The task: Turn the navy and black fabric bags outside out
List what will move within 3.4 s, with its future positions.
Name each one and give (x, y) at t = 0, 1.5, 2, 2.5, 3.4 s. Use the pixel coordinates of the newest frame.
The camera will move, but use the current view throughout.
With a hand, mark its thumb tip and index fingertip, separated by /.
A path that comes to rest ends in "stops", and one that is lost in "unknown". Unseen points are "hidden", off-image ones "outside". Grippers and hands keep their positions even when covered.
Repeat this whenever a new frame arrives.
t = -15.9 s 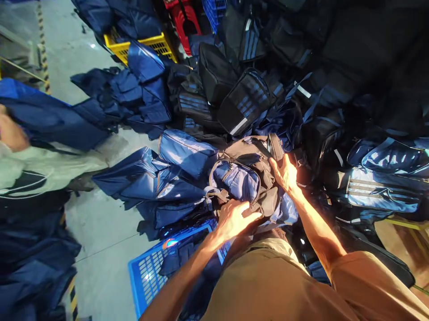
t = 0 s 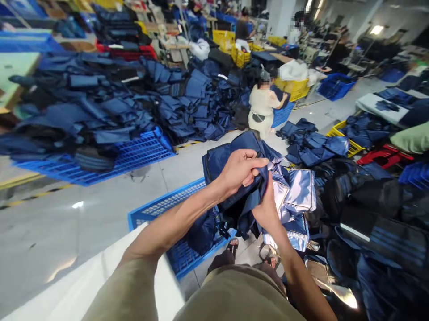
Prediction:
navy and black fabric bag: (236, 178) outside (355, 292) (327, 277) (340, 272)
left hand: (275, 155)/(251, 164) outside (341, 247)/(344, 246) (315, 244)/(315, 235) (316, 291)/(317, 299)

